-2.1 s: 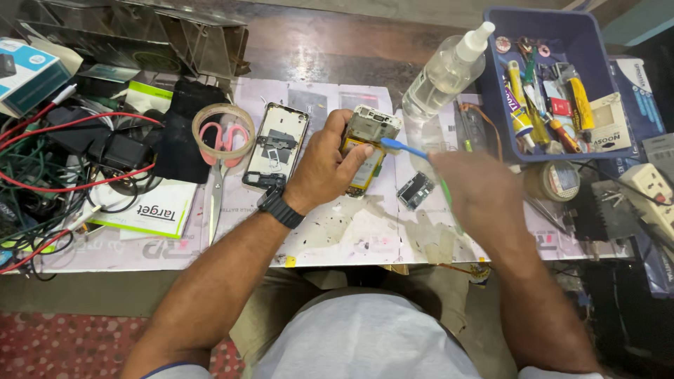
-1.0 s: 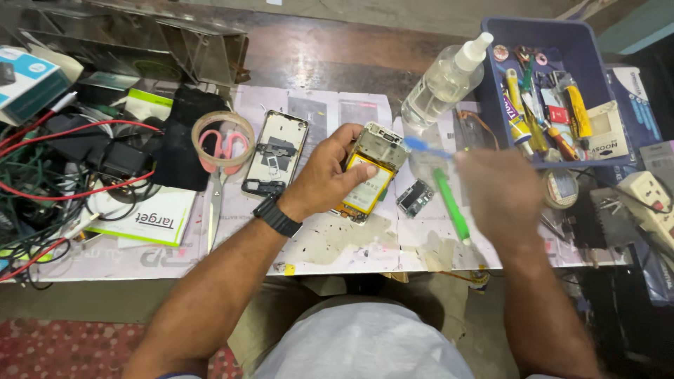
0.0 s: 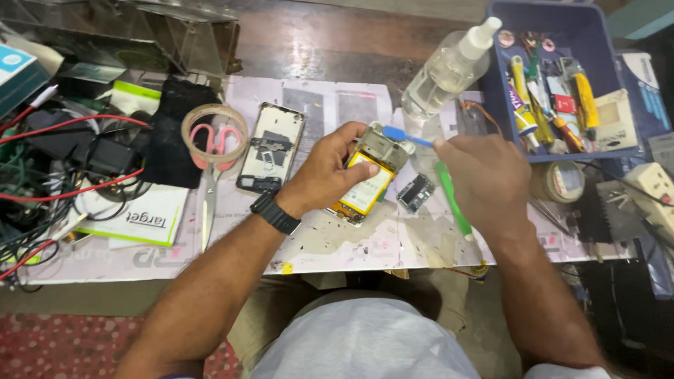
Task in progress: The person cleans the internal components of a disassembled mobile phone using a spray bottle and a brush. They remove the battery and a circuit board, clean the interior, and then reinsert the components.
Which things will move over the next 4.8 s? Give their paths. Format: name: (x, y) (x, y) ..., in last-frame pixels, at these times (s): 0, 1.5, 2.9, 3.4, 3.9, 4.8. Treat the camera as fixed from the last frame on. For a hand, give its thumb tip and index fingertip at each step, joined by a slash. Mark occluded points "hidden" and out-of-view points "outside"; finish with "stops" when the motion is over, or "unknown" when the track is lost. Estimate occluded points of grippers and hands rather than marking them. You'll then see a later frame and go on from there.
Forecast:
blue toothbrush: (423, 142) (414, 146) (407, 156) (426, 169) (422, 173) (438, 161)
right hand: (445, 154)/(439, 146) (440, 159)/(431, 151) (434, 169)/(423, 157) (454, 181)/(444, 171) (450, 181)/(440, 172) (458, 172)/(451, 164)

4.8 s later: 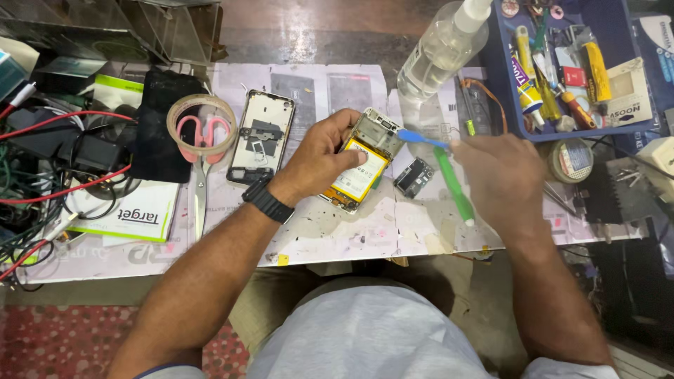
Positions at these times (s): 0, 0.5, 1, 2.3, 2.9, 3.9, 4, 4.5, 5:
blue toothbrush: (438, 143) (440, 127) (408, 132) (413, 125) (403, 141) (415, 145) (423, 142) (420, 145) (433, 152)
right hand: (460, 154)/(452, 145) (465, 138)/(457, 130) (441, 144)/(427, 134) (439, 138)/(428, 128) (437, 149)/(422, 141) (457, 158)/(436, 148) (454, 157)/(444, 147) (453, 158)/(441, 150) (454, 161)/(448, 157)

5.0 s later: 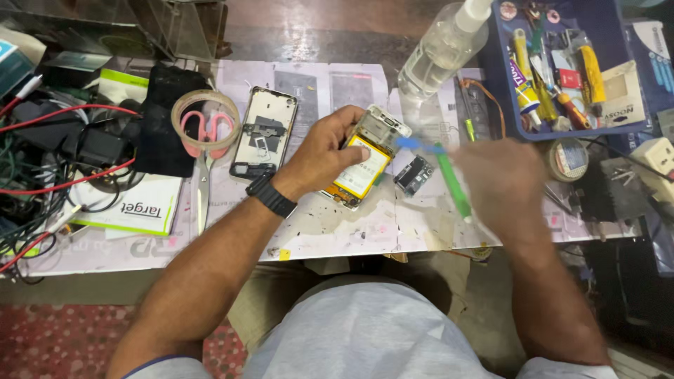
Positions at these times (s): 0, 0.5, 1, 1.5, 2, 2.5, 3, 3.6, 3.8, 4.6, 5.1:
opened phone with yellow-edged battery: (365, 158) (364, 157) (366, 158) (366, 159) (368, 161) (369, 162) (371, 166) (360, 139) (354, 135) (346, 139) (348, 142)
blue toothbrush: (434, 149) (435, 139) (438, 140) (441, 137) (440, 137) (446, 133) (438, 134) (479, 103) (442, 108) (399, 99) (399, 99)
left hand: (367, 155)/(375, 128) (365, 155)/(375, 129) (366, 156)/(375, 127) (368, 155)/(378, 128) (369, 157)/(378, 130) (370, 160)/(379, 135) (369, 161)/(376, 131) (359, 133)/(363, 102) (352, 126)/(355, 103) (346, 138)/(348, 108) (347, 143)/(350, 115)
right hand: (454, 158)/(448, 154) (466, 151)/(455, 145) (464, 150)/(454, 143) (465, 148)/(456, 139) (466, 149)/(457, 141) (472, 145)/(466, 138) (458, 149)/(452, 139) (499, 137)/(502, 114) (460, 132)/(460, 115) (407, 192)/(419, 152) (405, 193)/(419, 148)

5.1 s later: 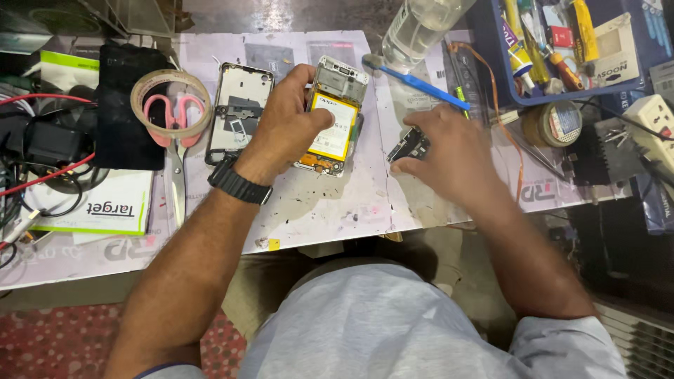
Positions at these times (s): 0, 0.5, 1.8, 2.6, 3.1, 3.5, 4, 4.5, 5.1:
opened phone with yellow-edged battery: (332, 117) (342, 126) (352, 147) (352, 148) (352, 150) stops
small dark circuit board: (408, 146) (412, 143) (396, 103) (397, 95) (407, 90) (384, 110) (365, 120) stops
left hand: (330, 118)/(331, 86) (341, 130)/(347, 93) (352, 153)/(366, 129) (351, 155)/(362, 132) (352, 156)/(362, 134) (351, 156)/(356, 138) (352, 156)/(358, 134) stops
right hand: (396, 169)/(409, 120) (418, 145)/(412, 115) (404, 107)/(397, 70) (409, 98)/(414, 65) (419, 90)/(425, 56) (398, 115)/(397, 80) (383, 124)/(381, 92) (381, 122)/(382, 94) (381, 124)/(382, 102)

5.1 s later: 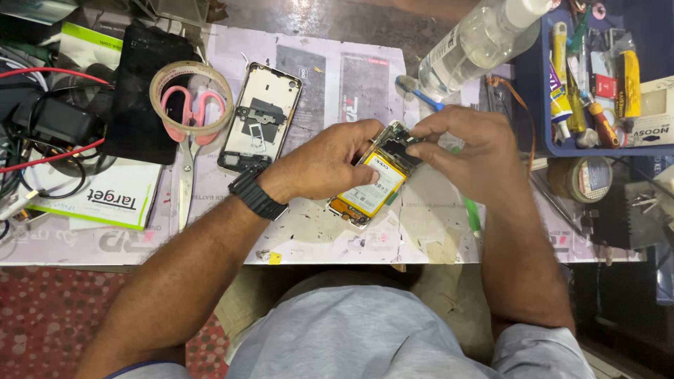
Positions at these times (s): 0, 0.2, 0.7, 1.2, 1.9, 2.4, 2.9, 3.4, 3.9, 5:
small dark circuit board: (398, 147) (398, 148) (398, 144) (399, 144) (401, 144) (401, 145) (406, 147) (407, 146) (422, 143) (513, 94)
right hand: (411, 150)/(417, 129) (411, 151)/(416, 130) (411, 152)/(411, 126) (418, 146)/(414, 127) (417, 148)/(418, 129) (418, 147)/(418, 129) (423, 149)/(426, 129) (424, 150)/(427, 129) (441, 143)/(445, 130) (514, 100)/(486, 104)

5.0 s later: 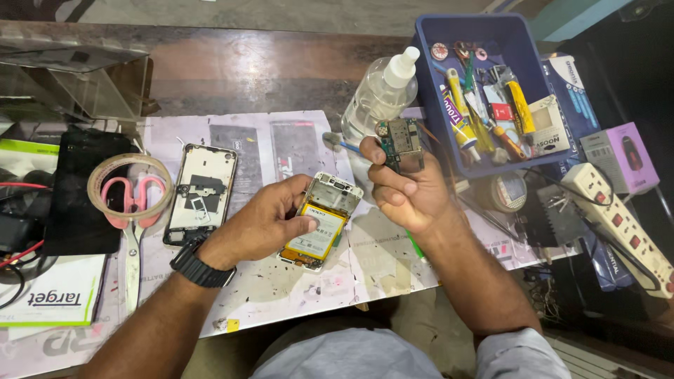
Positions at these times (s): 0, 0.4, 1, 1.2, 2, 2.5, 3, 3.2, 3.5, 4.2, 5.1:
small dark circuit board: (400, 144) (400, 144) (403, 145) (398, 146) (399, 142) (399, 144) (398, 145) (397, 146) (398, 147) (399, 146) (380, 154)
right hand: (402, 149)/(383, 154) (404, 151)/(384, 156) (403, 147)/(385, 151) (403, 147)/(385, 151) (402, 138)/(386, 140) (404, 143)/(388, 134) (403, 143)/(386, 135) (404, 148)/(385, 134) (402, 145)/(386, 135) (409, 133)/(388, 129) (388, 144)/(379, 133)

